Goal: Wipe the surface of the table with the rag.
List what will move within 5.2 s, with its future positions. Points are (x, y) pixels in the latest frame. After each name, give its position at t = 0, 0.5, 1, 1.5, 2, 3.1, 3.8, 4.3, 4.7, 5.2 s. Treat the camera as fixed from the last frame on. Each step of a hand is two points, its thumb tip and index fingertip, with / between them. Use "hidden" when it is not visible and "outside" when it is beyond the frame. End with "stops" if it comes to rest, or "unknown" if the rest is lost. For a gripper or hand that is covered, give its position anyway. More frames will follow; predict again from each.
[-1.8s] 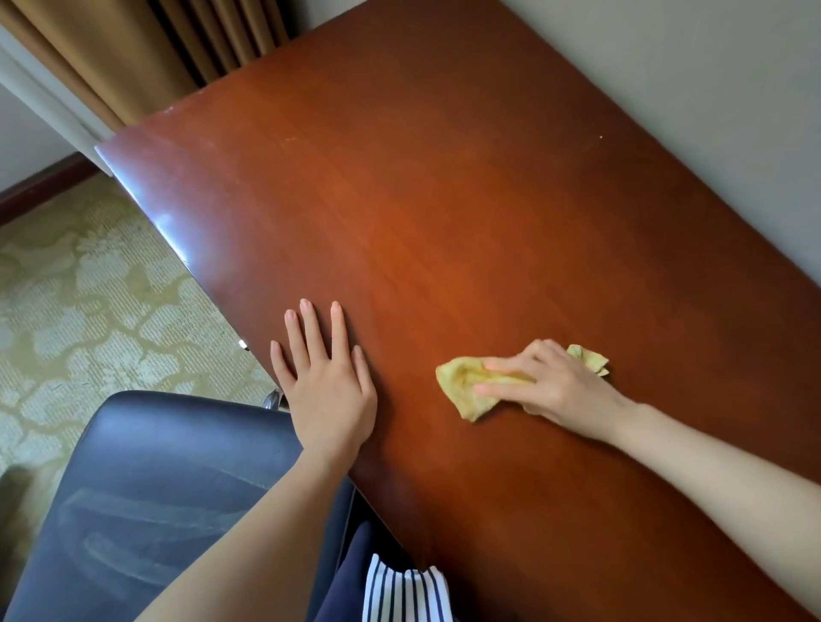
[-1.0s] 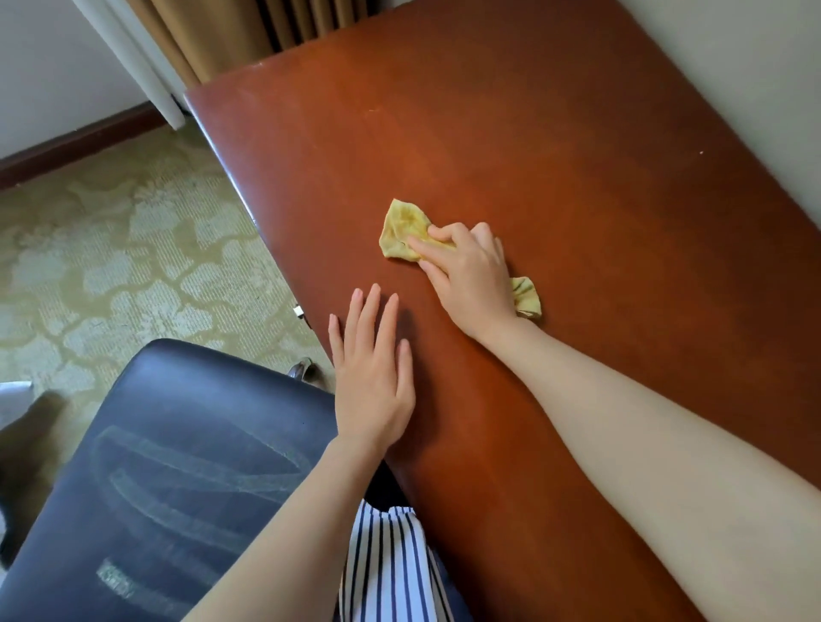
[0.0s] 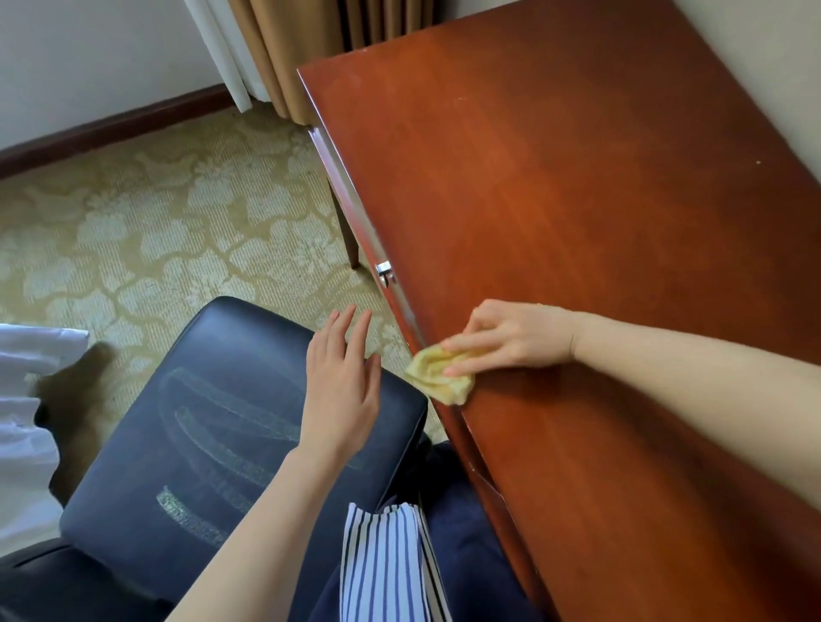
yellow rag: (464, 362) (438, 268) (511, 440) (447, 256) (475, 255) (709, 233) (700, 161) (769, 250) outside (688, 177)
left hand: (372, 354)/(364, 313) (376, 357)/(366, 313) (395, 337)/(379, 289) (398, 297)/(382, 255) (407, 281)/(395, 239) (622, 202)/(617, 164) (620, 194)/(613, 157) stops
right hand: (470, 344)/(444, 357) (420, 276)/(406, 258) (507, 449)/(483, 459) (457, 256)/(437, 257) (456, 271)/(441, 251) (699, 248)/(699, 225) (685, 151)/(681, 136) (750, 254)/(752, 235) outside (670, 178)/(666, 155)

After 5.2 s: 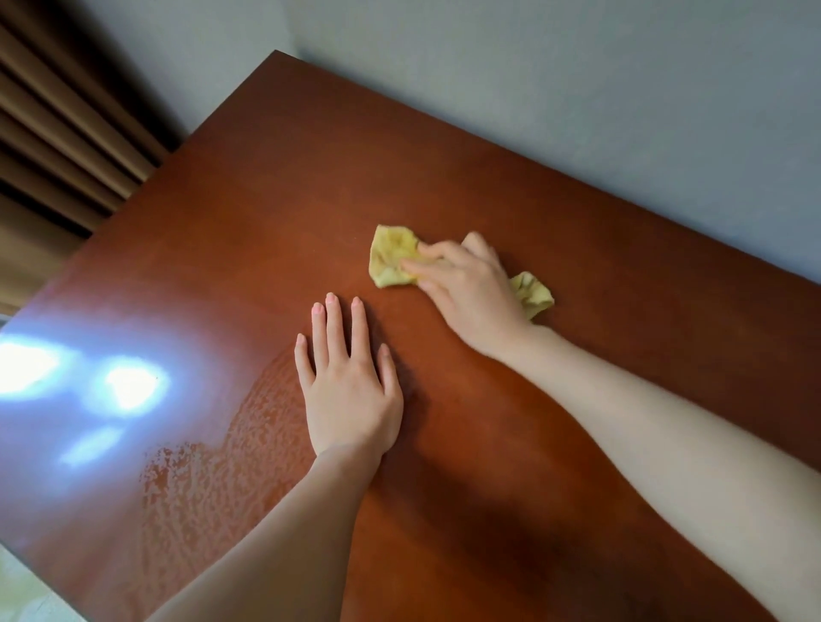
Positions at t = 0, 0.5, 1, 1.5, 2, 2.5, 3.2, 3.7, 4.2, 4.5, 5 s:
yellow rag: (441, 269) (575, 296) (518, 165) (424, 282) (608, 284) (578, 211) (516, 503) (540, 253) (435, 290) (390, 388) outside
left hand: (380, 341)/(350, 295) (377, 342)/(351, 295) (379, 342)/(351, 294) (378, 340)/(349, 294) (377, 342)/(349, 296) (378, 341)/(351, 294) (376, 340)/(349, 295) (375, 341)/(350, 296) (362, 342)/(347, 296) (312, 449)/(309, 394) outside/(323, 586)
right hand: (424, 281)/(403, 259) (567, 304)/(555, 278) (512, 157)/(504, 139) (405, 298)/(388, 278) (591, 290)/(583, 267) (560, 197)/(558, 177) (507, 505)/(484, 502) (520, 248)/(517, 225) (414, 288)/(396, 267) (370, 401)/(350, 380) outside/(366, 607)

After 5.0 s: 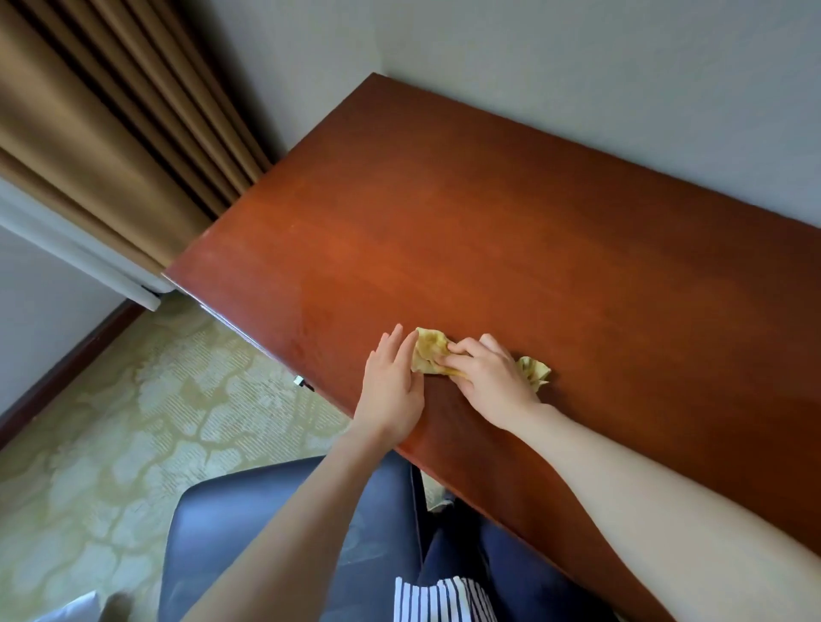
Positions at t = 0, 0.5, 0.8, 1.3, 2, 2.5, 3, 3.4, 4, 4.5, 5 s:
yellow rag: (467, 360) (608, 420) (649, 390) (625, 379) (608, 272) (553, 280) (438, 169) (379, 141) (436, 165) (382, 172) (354, 185)
left hand: (412, 365)/(414, 326) (549, 399)/(526, 355) (678, 382)/(662, 373) (640, 373)/(614, 355) (596, 242)/(578, 231) (522, 240)/(527, 220) (413, 144)/(432, 152) (380, 111)/(387, 119) (434, 137)/(445, 153) (385, 152)/(390, 147) (276, 178)/(290, 165)
right hand: (452, 369)/(435, 353) (596, 413)/(586, 390) (666, 377)/(656, 355) (647, 351)/(621, 348) (656, 247)/(642, 250) (598, 256)/(593, 235) (453, 127)/(467, 123) (389, 126)/(407, 104) (459, 142)/(448, 151) (386, 157)/(403, 164) (354, 173)/(379, 176)

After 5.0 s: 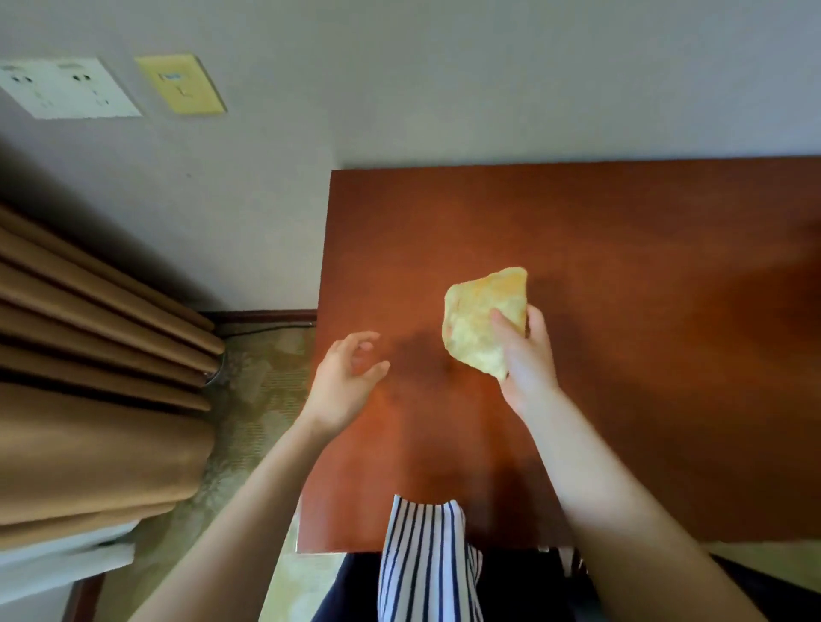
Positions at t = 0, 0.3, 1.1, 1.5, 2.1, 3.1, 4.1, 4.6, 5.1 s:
yellow rag: (485, 321) (564, 379) (447, 451) (538, 375) (395, 394) (591, 445) (598, 512) (556, 483) (388, 540)
left hand: (384, 359)/(380, 333) (344, 432)/(341, 388) (361, 497)/(321, 401) (353, 506)/(332, 397) (302, 502)/(334, 398) (332, 564)/(341, 425) (324, 560)/(341, 424) (327, 562)/(342, 425) (325, 555)/(342, 425)
right hand: (488, 310)/(503, 297) (561, 393)/(585, 363) (440, 494)/(438, 466) (524, 395)/(530, 374) (373, 411)/(383, 400) (564, 452)/(576, 445) (583, 537)/(591, 520) (533, 505)/(542, 496) (393, 577)/(389, 560)

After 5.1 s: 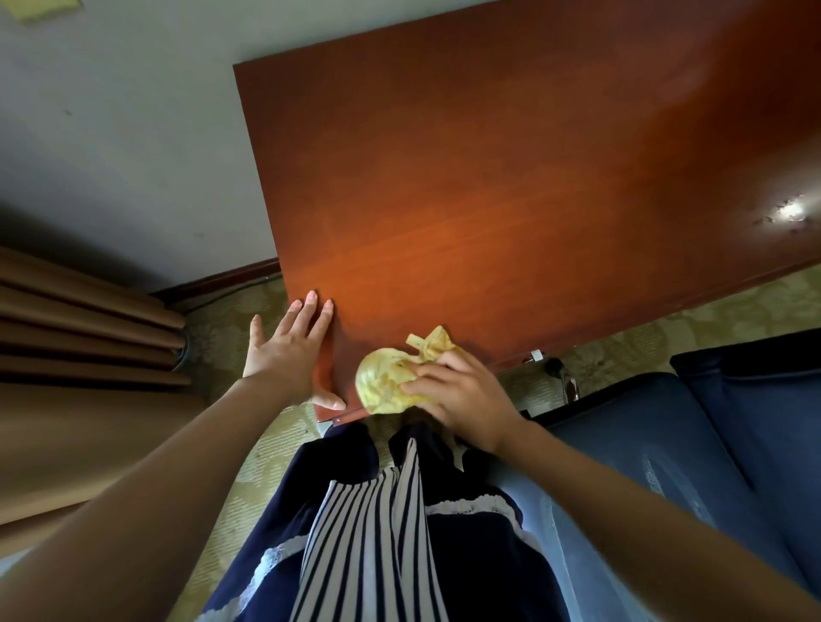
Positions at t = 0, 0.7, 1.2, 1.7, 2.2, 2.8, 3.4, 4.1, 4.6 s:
yellow rag: (403, 375) (392, 251) (326, 384) (397, 302) (345, 228) (341, 335) (436, 172) (413, 232) (400, 216)
left hand: (350, 409)/(327, 297) (291, 379)/(264, 340) (282, 365)/(270, 325) (331, 370)/(297, 314) (283, 351)/(287, 300) (308, 270)/(280, 221) (347, 298)/(282, 219) (347, 294)/(283, 216) (327, 285)/(281, 216)
right hand: (416, 401)/(409, 390) (386, 272)/(386, 249) (338, 417)/(319, 400) (416, 331)/(401, 306) (338, 245)/(340, 225) (354, 360)/(343, 347) (440, 192)/(437, 176) (419, 259)/(415, 244) (410, 240)/(402, 222)

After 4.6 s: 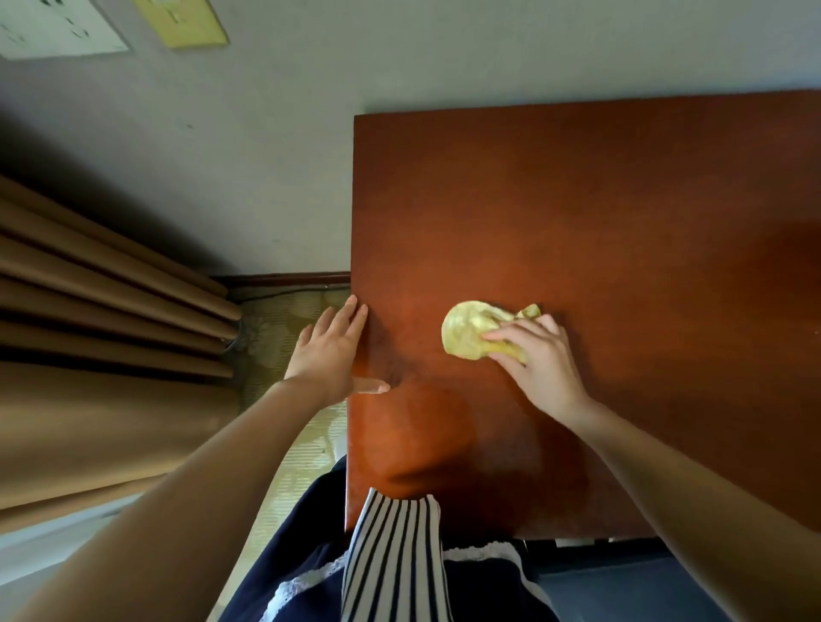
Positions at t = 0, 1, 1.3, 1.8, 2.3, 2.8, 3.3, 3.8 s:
yellow rag: (486, 331) (378, 389) (442, 411) (432, 236) (369, 273) (457, 365) (515, 250) (442, 178)
left hand: (390, 386)/(362, 297) (320, 357)/(302, 306) (379, 371)/(341, 307) (381, 373)/(340, 301) (382, 376)/(340, 309) (393, 341)/(355, 266) (421, 318)/(369, 241) (421, 317)/(366, 240)
right hand: (489, 359)/(487, 339) (388, 429)/(368, 411) (462, 449)/(433, 432) (434, 258)/(424, 236) (367, 299)/(356, 285) (471, 400)/(454, 381) (517, 277)/(512, 253) (432, 194)/(429, 182)

